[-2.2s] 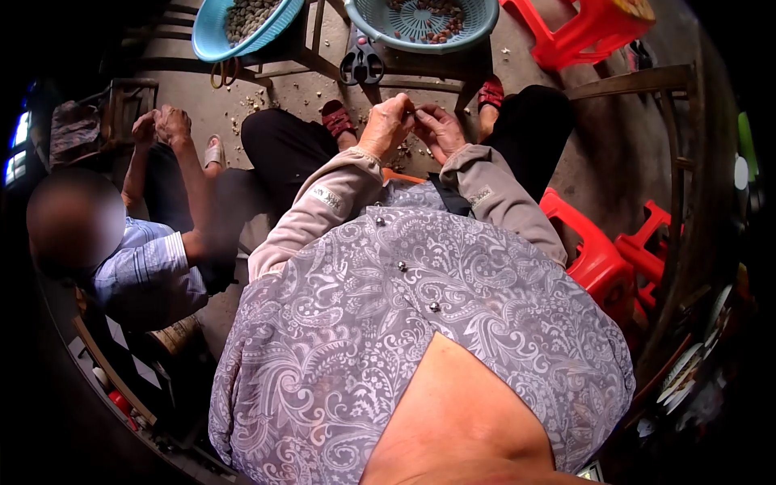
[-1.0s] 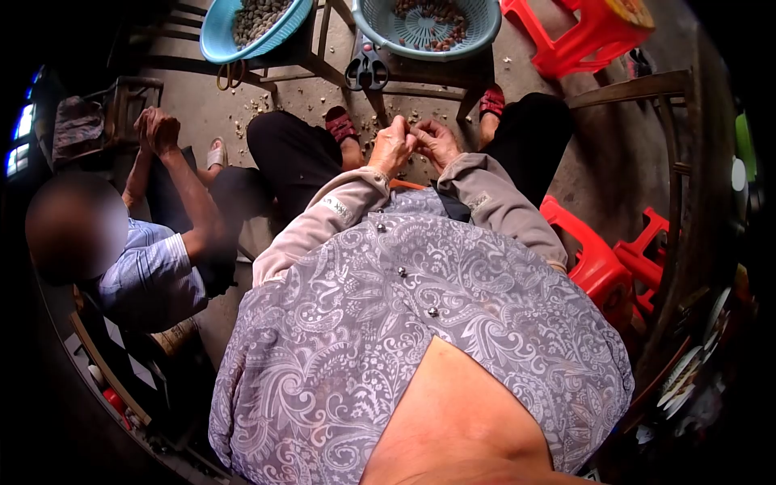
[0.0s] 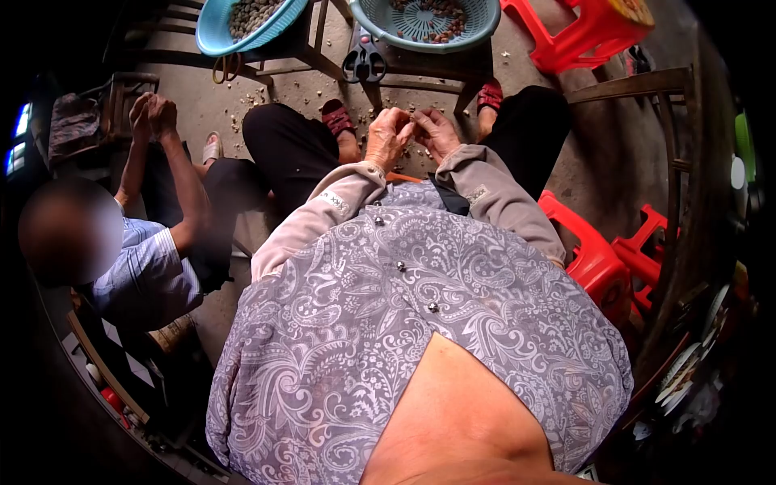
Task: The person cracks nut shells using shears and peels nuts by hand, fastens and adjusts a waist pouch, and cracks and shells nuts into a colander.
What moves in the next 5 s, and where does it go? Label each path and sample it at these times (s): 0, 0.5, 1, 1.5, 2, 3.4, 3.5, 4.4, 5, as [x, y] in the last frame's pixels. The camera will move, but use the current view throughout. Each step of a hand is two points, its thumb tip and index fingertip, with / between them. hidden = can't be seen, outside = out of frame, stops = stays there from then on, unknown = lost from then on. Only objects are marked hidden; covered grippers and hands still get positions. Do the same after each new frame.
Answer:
left hand: [411, 124]/[404, 114] [413, 129]/[401, 122] [396, 118]/[399, 116] [391, 116]/[398, 112] [389, 111]/[411, 117] [459, 314]/[590, 327] [302, 100]/[452, 17] outside [313, 63]/[326, 23]
right hand: [416, 114]/[417, 114] [407, 123]/[412, 124] [406, 121]/[409, 122] [412, 115]/[413, 112] [418, 112]/[416, 109] [405, 154]/[407, 144] [404, 154]/[408, 143] [411, 134]/[413, 131] [406, 121]/[404, 124]

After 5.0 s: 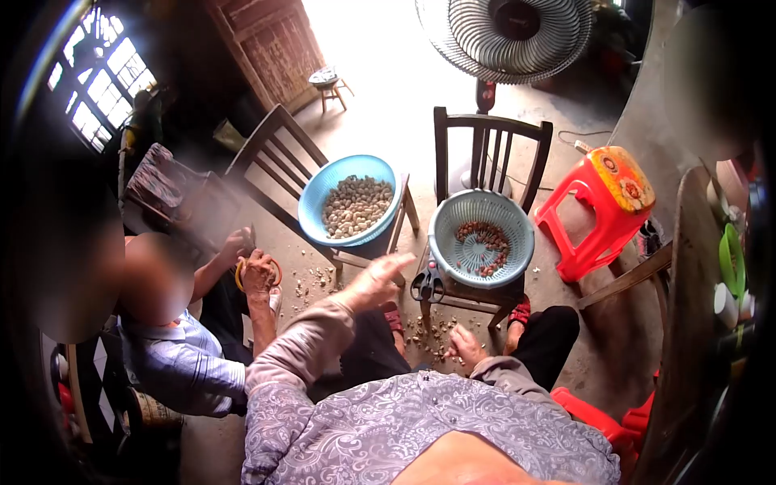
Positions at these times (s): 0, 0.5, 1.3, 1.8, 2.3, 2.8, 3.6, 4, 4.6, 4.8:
left hand: [398, 285]/[414, 259] [408, 320]/[411, 300] [351, 442]/[355, 437] [338, 477]/[342, 472] [358, 473]/[362, 468] [359, 467]/[364, 463] [374, 447]/[373, 447] [438, 428]/[428, 423] [469, 379]/[476, 379] [375, 331]/[397, 328]
right hand: [449, 335]/[447, 337] [468, 362]/[439, 346] [490, 409]/[484, 401] [471, 423]/[463, 415] [434, 440]/[434, 425] [430, 439]/[429, 422] [489, 449]/[490, 439] [507, 468]/[505, 459] [515, 457]/[511, 454] [521, 409]/[518, 404]

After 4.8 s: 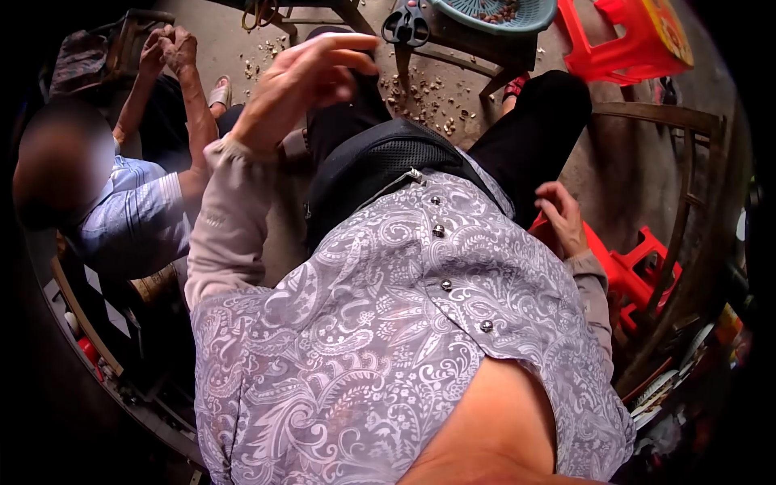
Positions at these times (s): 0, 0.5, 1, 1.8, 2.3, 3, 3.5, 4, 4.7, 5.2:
left hand: [328, 38]/[369, 41] [287, 189]/[308, 200] [315, 171]/[336, 180] [413, 120]/[413, 140] [358, 154]/[374, 140] [375, 173]/[375, 161] [379, 148]/[371, 148] [389, 190]/[378, 176] [424, 173]/[438, 154] [442, 207]/[452, 194]
right hand: [542, 200]/[538, 193] [452, 135]/[437, 132] [443, 135]/[431, 139] [523, 186]/[516, 172] [526, 154]/[524, 146] [404, 153]/[398, 136] [395, 162]/[392, 152] [453, 150]/[454, 142] [560, 206]/[561, 200] [538, 239]/[537, 228]

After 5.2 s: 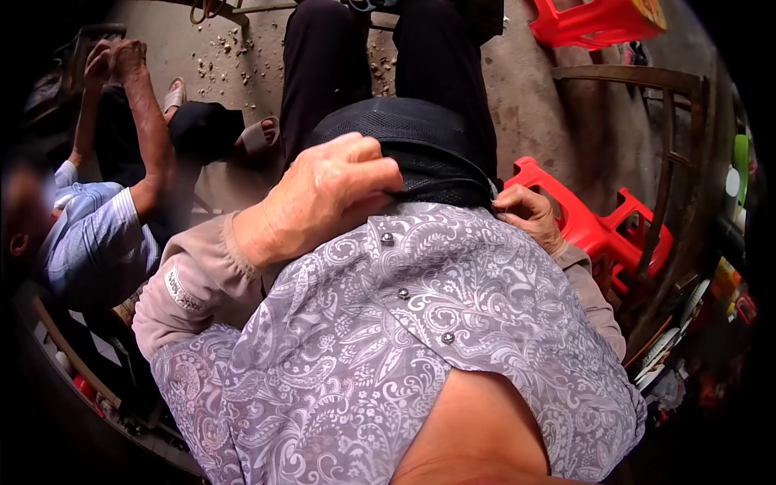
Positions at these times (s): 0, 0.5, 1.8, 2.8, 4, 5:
left hand: [377, 203]/[386, 186] [368, 274]/[387, 236] [364, 272]/[383, 235] [288, 143]/[292, 125] [279, 231]/[278, 237] [294, 224]/[294, 232]
right hand: [500, 219]/[497, 208] [461, 160]/[459, 133] [417, 107]/[414, 97] [369, 122]/[344, 107] [404, 89]/[400, 77] [439, 84]/[443, 73]

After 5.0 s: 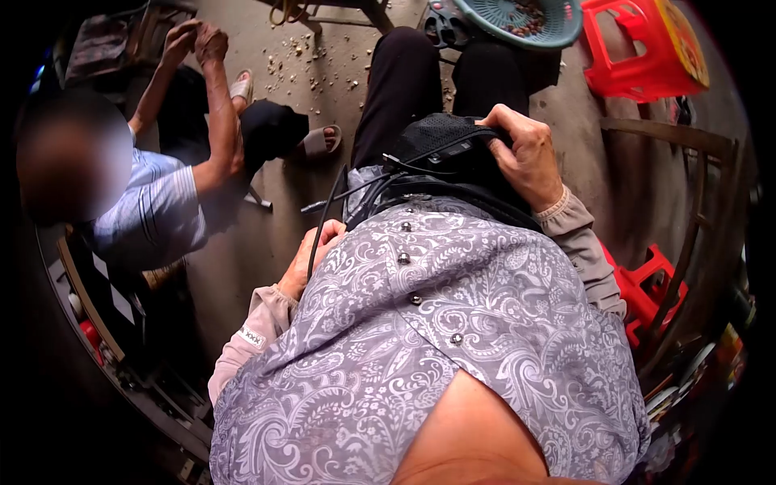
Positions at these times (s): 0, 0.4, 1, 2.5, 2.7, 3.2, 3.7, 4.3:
left hand: [347, 233]/[345, 239] [360, 193]/[355, 201] [434, 128]/[441, 105] [420, 178]/[456, 148] [418, 178]/[455, 143] [435, 185]/[465, 150] [440, 182]/[463, 153] [432, 179]/[453, 153]
right hand: [489, 136]/[493, 127] [502, 138]/[511, 126] [482, 124]/[492, 121] [514, 146]/[514, 131] [519, 165]/[515, 155] [525, 193]/[528, 180] [527, 175]/[530, 174] [521, 187]/[529, 184]

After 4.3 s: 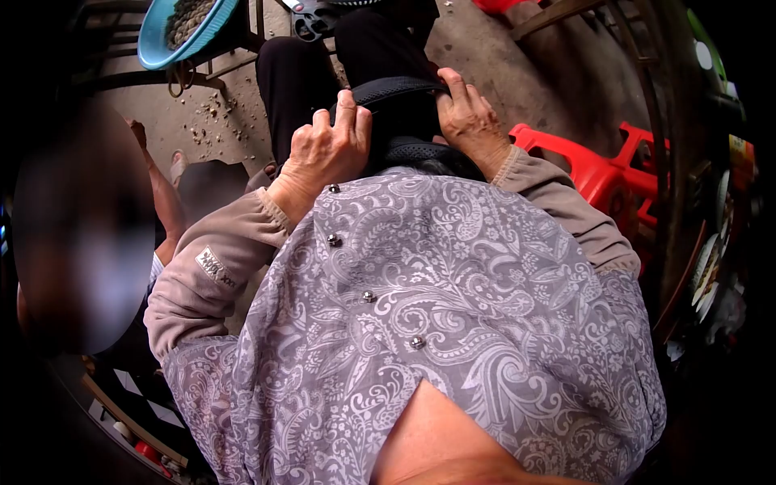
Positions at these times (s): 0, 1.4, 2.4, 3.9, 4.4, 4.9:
left hand: [351, 147]/[353, 111] [293, 209]/[298, 210] [297, 125]/[300, 104] [333, 109]/[337, 101] [342, 117]/[359, 101] [338, 121]/[352, 107]
right hand: [443, 112]/[447, 104] [420, 110]/[413, 94] [436, 141]/[421, 111] [442, 150]/[428, 107] [440, 111]/[436, 101] [437, 115]/[439, 94]

